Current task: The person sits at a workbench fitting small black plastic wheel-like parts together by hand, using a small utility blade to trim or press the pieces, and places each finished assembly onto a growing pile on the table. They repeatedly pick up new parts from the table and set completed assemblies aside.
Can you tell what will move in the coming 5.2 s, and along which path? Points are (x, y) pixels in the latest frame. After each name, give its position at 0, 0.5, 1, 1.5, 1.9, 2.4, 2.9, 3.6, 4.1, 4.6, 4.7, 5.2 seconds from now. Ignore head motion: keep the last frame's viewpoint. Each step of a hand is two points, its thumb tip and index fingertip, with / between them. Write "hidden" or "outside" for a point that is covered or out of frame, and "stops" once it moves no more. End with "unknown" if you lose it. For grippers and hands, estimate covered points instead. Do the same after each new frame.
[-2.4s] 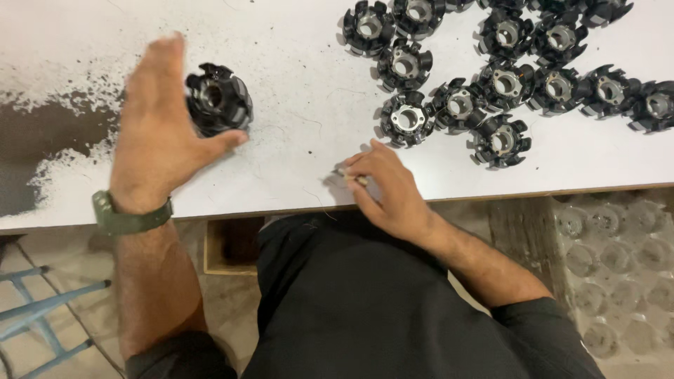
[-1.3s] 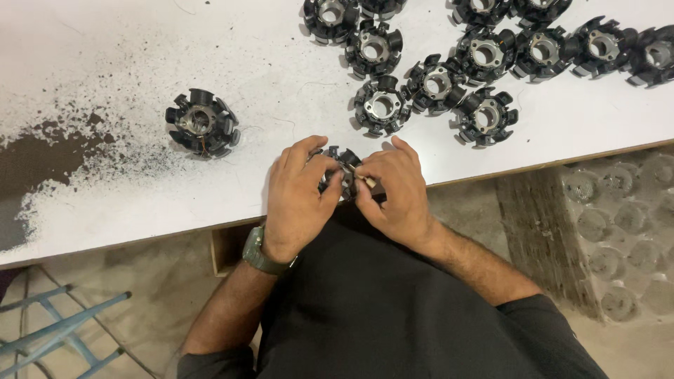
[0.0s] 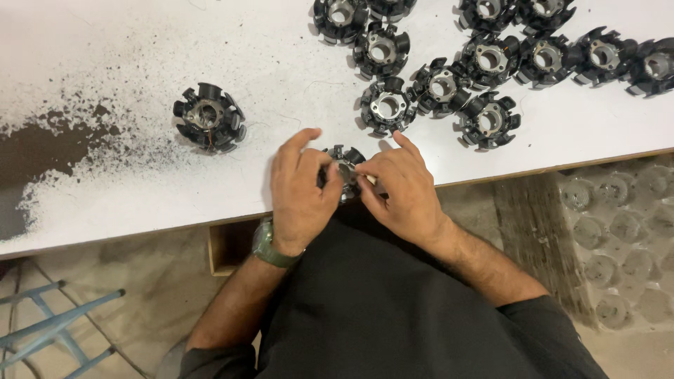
small utility blade with taped handle: (365, 177) (375, 168) (374, 167) (365, 177) (365, 179) (384, 172) (411, 125) (365, 178) (360, 177) (363, 178) (363, 178) (372, 175)
black wheel-like stator: (341, 173) (346, 172) (341, 174) (345, 176) (345, 177) (363, 171) (398, 131) (400, 119) stops
black wheel-like stator: (209, 116) (209, 116) (209, 116) (209, 116) (209, 116) (209, 116) (282, 142) (336, 172) stops
left hand: (333, 165)/(327, 160) (341, 166)/(330, 157) (327, 163)/(326, 155) (336, 163)/(332, 154) (331, 172)/(328, 158) (315, 166)/(299, 146) (313, 171)/(267, 91) (339, 176)/(332, 162) (339, 179)/(335, 171) (338, 173)/(331, 171) (339, 173)/(331, 171) (325, 163)/(314, 152)
right hand: (363, 178)/(363, 169) (367, 167)/(369, 157) (365, 167)/(368, 158) (360, 179)/(362, 169) (359, 180)/(361, 171) (377, 171)/(377, 162) (409, 129)/(409, 121) (362, 182)/(364, 172) (356, 179)/(357, 169) (357, 181)/(359, 170) (357, 180)/(359, 171) (364, 174)/(366, 164)

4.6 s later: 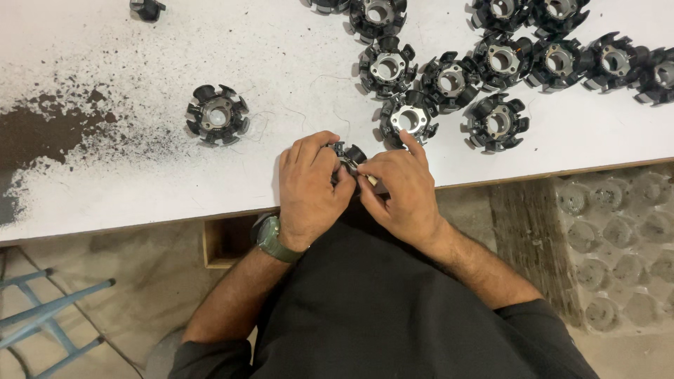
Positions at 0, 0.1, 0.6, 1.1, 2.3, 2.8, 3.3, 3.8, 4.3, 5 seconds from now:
small utility blade with taped handle: (368, 177) (368, 177) (377, 174) (377, 165) (368, 173) (369, 178) (423, 172) (464, 84) (380, 149) (365, 174)
black wheel-like stator: (343, 168) (343, 168) (341, 169) (347, 168) (349, 173) (352, 174) (403, 175) (445, 91) stops
black wheel-like stator: (218, 115) (218, 115) (218, 115) (218, 115) (218, 115) (218, 115) (218, 115) (329, 155) (339, 163) (338, 168)
left hand: (342, 171)/(335, 168) (343, 171)/(336, 168) (330, 161)/(320, 148) (339, 161)/(330, 152) (336, 161)/(334, 153) (337, 172)/(337, 162) (220, 118)/(184, 104) (337, 180)/(324, 110) (348, 155)/(332, 159) (337, 168)/(333, 159)
right hand: (362, 179)/(364, 168) (362, 178)/(364, 169) (369, 172)/(372, 163) (368, 165)/(369, 157) (361, 174)/(362, 164) (361, 176)/(362, 168) (411, 169)/(416, 164) (456, 86)/(462, 79) (380, 155)/(387, 144) (360, 178)/(362, 166)

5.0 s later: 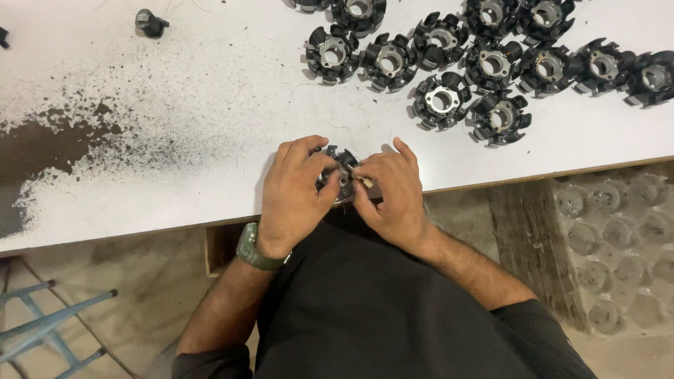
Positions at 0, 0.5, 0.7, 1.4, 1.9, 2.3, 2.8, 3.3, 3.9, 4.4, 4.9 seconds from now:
small utility blade with taped handle: (363, 180) (361, 180) (362, 179) (359, 180) (365, 169) (363, 178) (359, 180) (358, 183) (378, 154) (390, 145) (390, 145)
black wheel-like stator: (336, 175) (334, 175) (336, 176) (335, 174) (334, 173) (339, 178) (340, 180) (343, 180) (340, 179) (358, 166) (433, 130)
black wheel-like stator: (499, 118) (499, 118) (499, 118) (499, 118) (499, 118) (499, 118) (499, 118) (499, 118) (499, 118) (520, 121) (587, 62)
left hand: (335, 175)/(332, 166) (336, 182)/(333, 174) (340, 174)/(334, 170) (332, 170)/(324, 169) (323, 169)/(321, 160) (329, 164)/(326, 156) (329, 169)/(325, 160) (326, 175)/(325, 161) (310, 167)/(303, 153) (376, 191)/(358, 125) (443, 167)/(449, 101)
right hand: (358, 184)/(360, 172) (355, 182)/(355, 170) (357, 180)/(355, 170) (357, 179)/(353, 169) (358, 168)/(358, 158) (358, 178)/(357, 168) (353, 180)/(352, 170) (355, 183)/(354, 173) (370, 157)/(373, 148) (465, 142)/(502, 123) (514, 97)/(552, 81)

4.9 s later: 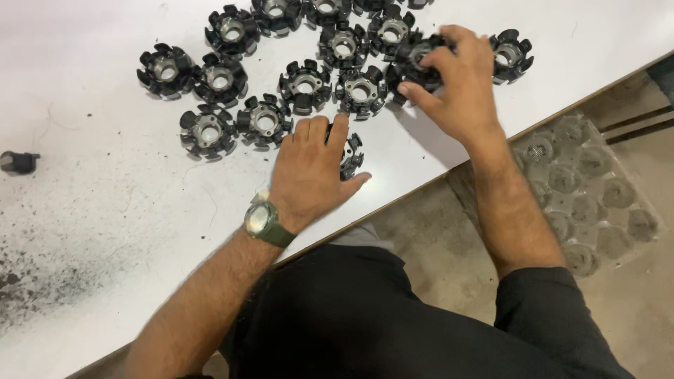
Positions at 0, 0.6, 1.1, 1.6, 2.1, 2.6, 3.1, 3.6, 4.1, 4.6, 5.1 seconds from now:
black wheel-like stator: (337, 152) (358, 89) (455, 171) outside hidden hidden hidden hidden hidden hidden hidden
black wheel-like stator: (207, 132) (207, 132) (207, 132) (207, 132) (207, 132) (207, 132) (207, 132) (207, 132) (256, 127) (194, 125) (174, 129)
black wheel-like stator: (305, 86) (305, 86) (305, 86) (305, 86) (305, 86) (305, 86) (305, 86) (305, 86) (296, 89) (222, 62) (237, 95)
black wheel-like stator: (430, 58) (488, 30) (571, 53) outside outside outside outside outside hidden hidden hidden
black wheel-like stator: (450, 58) (450, 58) (450, 58) (450, 58) outside outside outside outside hidden hidden hidden
black wheel-like stator: (391, 34) (391, 34) (391, 34) (388, 34) (385, 34) (349, 43) (348, 14) outside hidden hidden hidden
black wheel-like stator: outside outside outside outside outside outside (381, 15) hidden hidden hidden hidden
left hand: (361, 181)/(341, 122) (373, 110)/(365, 44) (452, 199)/(473, 149) (436, 64)/(421, 18) (399, 70)/(386, 44) (368, 83)/(356, 49) (363, 61)/(349, 26) (472, 57)/outside (273, 146)/(249, 123) (246, 145)/(219, 126) (223, 152)/(194, 136)
right hand: (403, 95)/(428, 71) (455, 77)/(481, 45) (532, 76)/(565, 61) (563, 40)/(577, 40) (440, 32)/(465, 20) (401, 3)/outside (380, 32)/(400, 2) (536, 37)/(590, 3) (316, 135)/(315, 99) (250, 100)/(246, 70) (266, 128)/(258, 99)

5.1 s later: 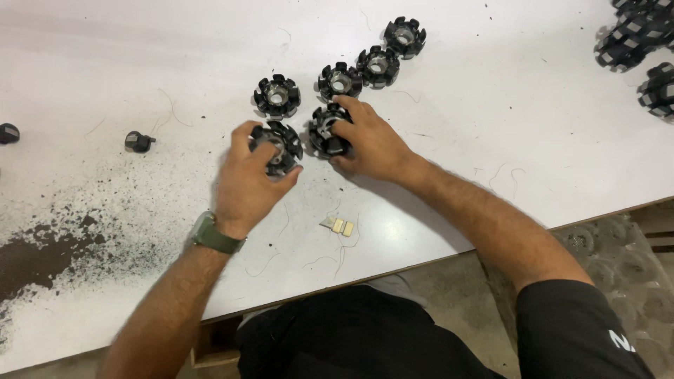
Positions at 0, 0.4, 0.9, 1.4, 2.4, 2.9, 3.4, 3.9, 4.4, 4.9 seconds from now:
small utility blade with taped handle: (338, 225) (338, 225) (338, 225) (338, 225) (338, 225) (338, 225) (299, 213) outside outside outside
black wheel-like stator: (275, 147) (265, 74) (359, 178) hidden hidden hidden hidden hidden hidden hidden
black wheel-like stator: (331, 131) (342, 55) (423, 143) hidden hidden hidden hidden hidden hidden hidden
black wheel-like stator: (378, 66) (378, 66) (378, 66) (396, 63) (575, 81) hidden hidden hidden hidden hidden
left hand: (298, 173)/(277, 155) (290, 97)/(265, 80) (357, 209)/(352, 177) (422, 76)/(395, 19) (576, 94)/(591, 34) (381, 179)/(395, 169) (307, 211)/(300, 203) (81, 373)/(66, 369) (108, 368)/(91, 362) (94, 365)/(78, 359)
right hand: (336, 161)/(337, 135) (333, 91)/(342, 65) (419, 173)/(428, 150) (505, 137)/(528, 124) (534, 157)/(561, 143) (498, 125)/(531, 101) (386, 63)/(417, 35) (164, 135)/(160, 88) (420, 133)/(412, 96) (247, 204)/(261, 146)

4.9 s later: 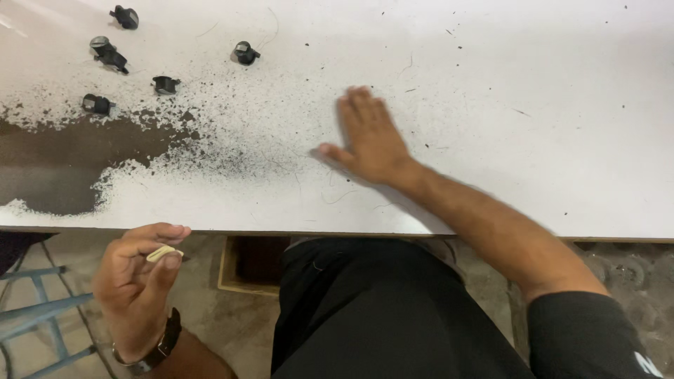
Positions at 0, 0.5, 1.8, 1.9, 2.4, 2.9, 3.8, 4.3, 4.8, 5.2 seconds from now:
small utility blade with taped handle: (161, 254) (143, 275) (330, 175) (331, 176) (353, 180) (435, 181) (436, 183) (409, 186) (422, 211) (413, 234)
small black plastic bobbin: (245, 53) (245, 53) (245, 53) (245, 53) (285, 71) (407, 120) (416, 138) stops
small black plastic bobbin: (101, 47) (101, 47) (101, 47) (100, 50) hidden hidden (397, 125) stops
small black plastic bobbin: (115, 61) (115, 61) (115, 61) (111, 40) hidden hidden (382, 135) stops
small black plastic bobbin: (165, 84) (165, 84) (165, 84) (165, 84) (263, 90) (373, 157) (379, 154) stops
small black plastic bobbin: (97, 104) (97, 104) (97, 104) (114, 85) (247, 118) (338, 177) (364, 192) (381, 206) (388, 206) (388, 207)
left hand: (172, 253)/(162, 243) (145, 268)/(129, 265) (43, 6)/outside outside (301, 40)/(318, 50) (422, 128)/(423, 108) (372, 202)/(367, 177) (378, 215)/(385, 204) (383, 221)/(378, 210) (380, 219)/(381, 211)
right hand: (321, 149)/(345, 97) (271, 303)/(245, 250) (358, 200)/(349, 173) (355, 202)/(349, 173) (364, 192)/(361, 179) (440, 192)/(444, 184) (439, 199)/(435, 189) (389, 220)/(396, 195) (408, 227)/(413, 218) (397, 230)/(401, 221)

